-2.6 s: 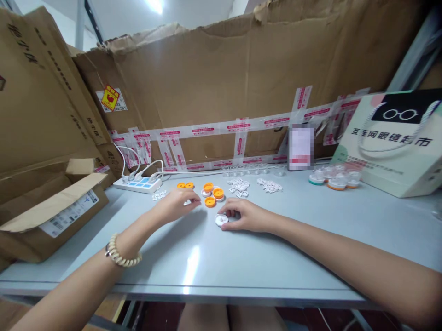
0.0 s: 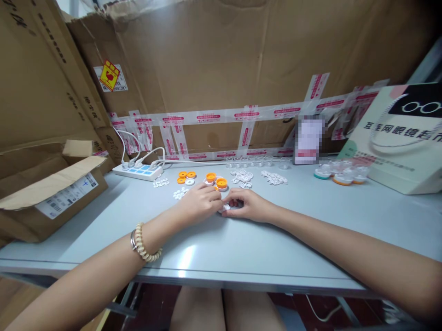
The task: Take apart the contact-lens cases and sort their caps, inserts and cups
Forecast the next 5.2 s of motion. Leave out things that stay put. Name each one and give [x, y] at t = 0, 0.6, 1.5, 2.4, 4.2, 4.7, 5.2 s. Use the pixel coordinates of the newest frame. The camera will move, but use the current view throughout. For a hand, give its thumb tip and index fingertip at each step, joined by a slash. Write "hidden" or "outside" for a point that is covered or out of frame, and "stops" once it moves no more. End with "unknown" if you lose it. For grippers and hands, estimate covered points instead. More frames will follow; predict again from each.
teal round lid: [322, 176] [322, 176] [322, 176] [322, 176] [322, 176] [297, 197] [237, 220]
clear plastic cup: [323, 166] [323, 166] [323, 166] [323, 166] [323, 166] [298, 184] [239, 207]
white screw cap: [322, 173] [322, 173] [322, 173] [322, 173] [322, 172] [297, 194] [237, 215]
white lens basket insert: hidden hidden hidden hidden hidden [298, 187] [239, 209]
small white gear: hidden hidden hidden hidden [222, 210] [223, 211] [168, 176]
left hand: [223, 204]/[217, 206] [224, 208]/[219, 210] [165, 182]/[165, 184] [200, 205]/[196, 199] [217, 203]/[222, 201] [222, 215]/[225, 214] [170, 179]/[172, 177]
right hand: [222, 215]/[221, 209] [223, 216]/[223, 211] [223, 217]/[221, 208] [224, 221]/[221, 205] [322, 163]/[324, 159] [295, 189]/[295, 187] [239, 221]/[236, 213]

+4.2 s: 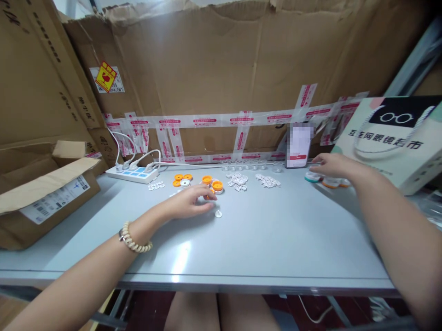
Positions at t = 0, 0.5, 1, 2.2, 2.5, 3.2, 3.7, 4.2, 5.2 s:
teal round lid: [312, 179] [290, 200] [233, 223] [224, 216] hidden hidden hidden [221, 215] [224, 214]
clear plastic cup: [314, 170] [291, 187] [235, 210] [227, 205] [223, 204] [224, 201] [224, 202] [230, 192] [214, 157]
white screw cap: [312, 176] [290, 197] [233, 218] [225, 212] [222, 212] [222, 207] [222, 209] stops
white lens basket insert: hidden [290, 190] [235, 212] [226, 206] stops
small white gear: [218, 213] [220, 214] [164, 178] hidden hidden hidden hidden hidden hidden
left hand: [214, 206]/[219, 204] [218, 218]/[221, 217] [167, 182]/[168, 180] [218, 216]/[214, 200] [231, 225]/[217, 214] [229, 219]/[216, 212] [228, 219]/[220, 216] [229, 220]/[222, 211] [218, 158]/[214, 157]
right hand: [312, 167]/[314, 164] [288, 192]/[288, 190] [235, 223]/[233, 216] [223, 218]/[229, 210] [219, 217]/[231, 211] [218, 210]/[231, 204] [220, 211]/[226, 205] [222, 198]/[230, 197] [234, 178]/[233, 175]

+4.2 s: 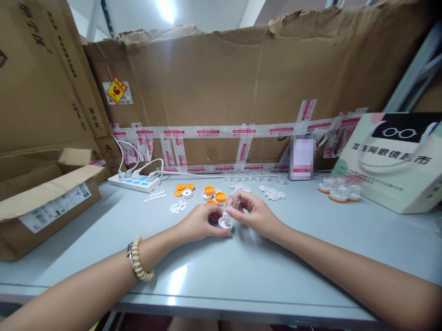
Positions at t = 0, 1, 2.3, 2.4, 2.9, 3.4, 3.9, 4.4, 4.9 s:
clear plastic cup: [235, 204] [217, 169] hidden hidden hidden hidden hidden hidden hidden
white lens basket insert: [226, 218] [228, 217] [227, 216] [227, 215] [225, 205] [223, 200] [233, 196] [229, 198] [231, 204]
left hand: [233, 235]/[226, 225] [222, 169]/[217, 167] [228, 221]/[236, 223] [227, 220]/[235, 220] [230, 209]/[230, 205] [234, 209]/[227, 202] [242, 205]/[236, 203] [229, 203]/[236, 199] [228, 208]/[229, 206]
right hand: [227, 211]/[234, 209] [238, 190]/[237, 186] [225, 229]/[226, 226] [224, 229]/[228, 228] [225, 231]/[224, 230] [230, 198]/[228, 206] [234, 201]/[231, 212] [231, 198]/[225, 206] [231, 203]/[222, 203]

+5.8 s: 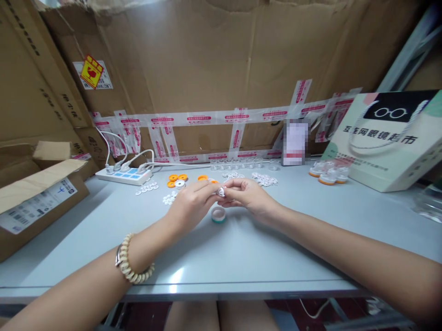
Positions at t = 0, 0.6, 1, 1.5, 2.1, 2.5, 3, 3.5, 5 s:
white lens basket insert: [221, 192] [206, 175] [209, 178] [217, 180] [219, 188] [220, 190] [221, 190] [213, 178] [269, 169]
left hand: [220, 194]/[224, 192] [206, 179]/[211, 171] [211, 181]/[214, 180] [215, 183]/[216, 182] [215, 191]/[219, 189] [215, 193]/[220, 189] [216, 195]/[219, 193] [212, 186]/[215, 179] [222, 207]/[221, 193]
right hand: [217, 191]/[221, 194] [241, 172]/[237, 173] [235, 178]/[238, 177] [217, 184]/[214, 182] [220, 185]/[211, 187] [219, 188]/[212, 188] [219, 187]/[216, 190] [241, 163]/[242, 163] [268, 169]/[270, 167]

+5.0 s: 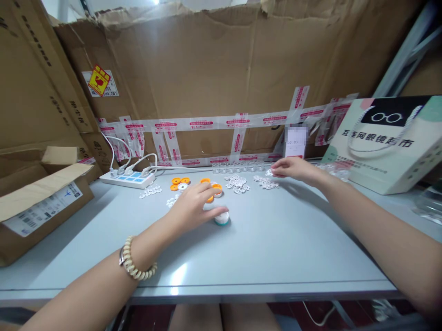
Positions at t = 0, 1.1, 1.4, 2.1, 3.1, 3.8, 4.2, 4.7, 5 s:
white screw cap: [222, 217] [222, 213] [226, 200] [197, 186] [207, 192] stops
small white gear: hidden hidden hidden [221, 222] [222, 222] [189, 209] [174, 203] hidden hidden
left hand: [225, 209]/[224, 195] [224, 227]/[220, 218] [226, 225]/[223, 204] [196, 186]/[196, 188] [223, 222]/[222, 221] [214, 219]/[212, 223] [176, 198]/[177, 204] [191, 196]/[186, 201] [226, 222]/[229, 220]
right hand: [269, 172]/[271, 170] [222, 227]/[226, 216] [226, 211]/[227, 201] [230, 190]/[227, 184] [226, 230]/[222, 220] [220, 230]/[222, 219] [221, 231]/[222, 218] [221, 232]/[223, 218] [222, 234]/[229, 218]

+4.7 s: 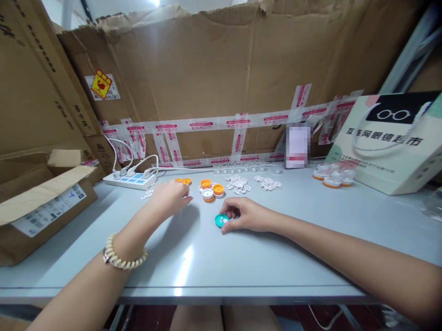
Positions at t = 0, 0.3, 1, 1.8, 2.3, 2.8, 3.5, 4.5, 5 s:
small white gear: [225, 221] hidden hidden [177, 200] hidden hidden hidden hidden hidden
left hand: [191, 198]/[187, 202] [226, 223]/[229, 222] [227, 222]/[222, 221] [171, 197]/[171, 201] [215, 221]/[212, 211] [223, 226]/[218, 219] [223, 214]/[216, 219] [161, 195]/[162, 200] [149, 197]/[150, 201]
right hand: [221, 234]/[223, 220] [222, 236]/[229, 219] [222, 233]/[228, 221] [222, 233]/[220, 218] [224, 230]/[218, 216] [227, 230]/[222, 212] [225, 226]/[225, 216] [227, 225]/[221, 215] [226, 226]/[221, 208]

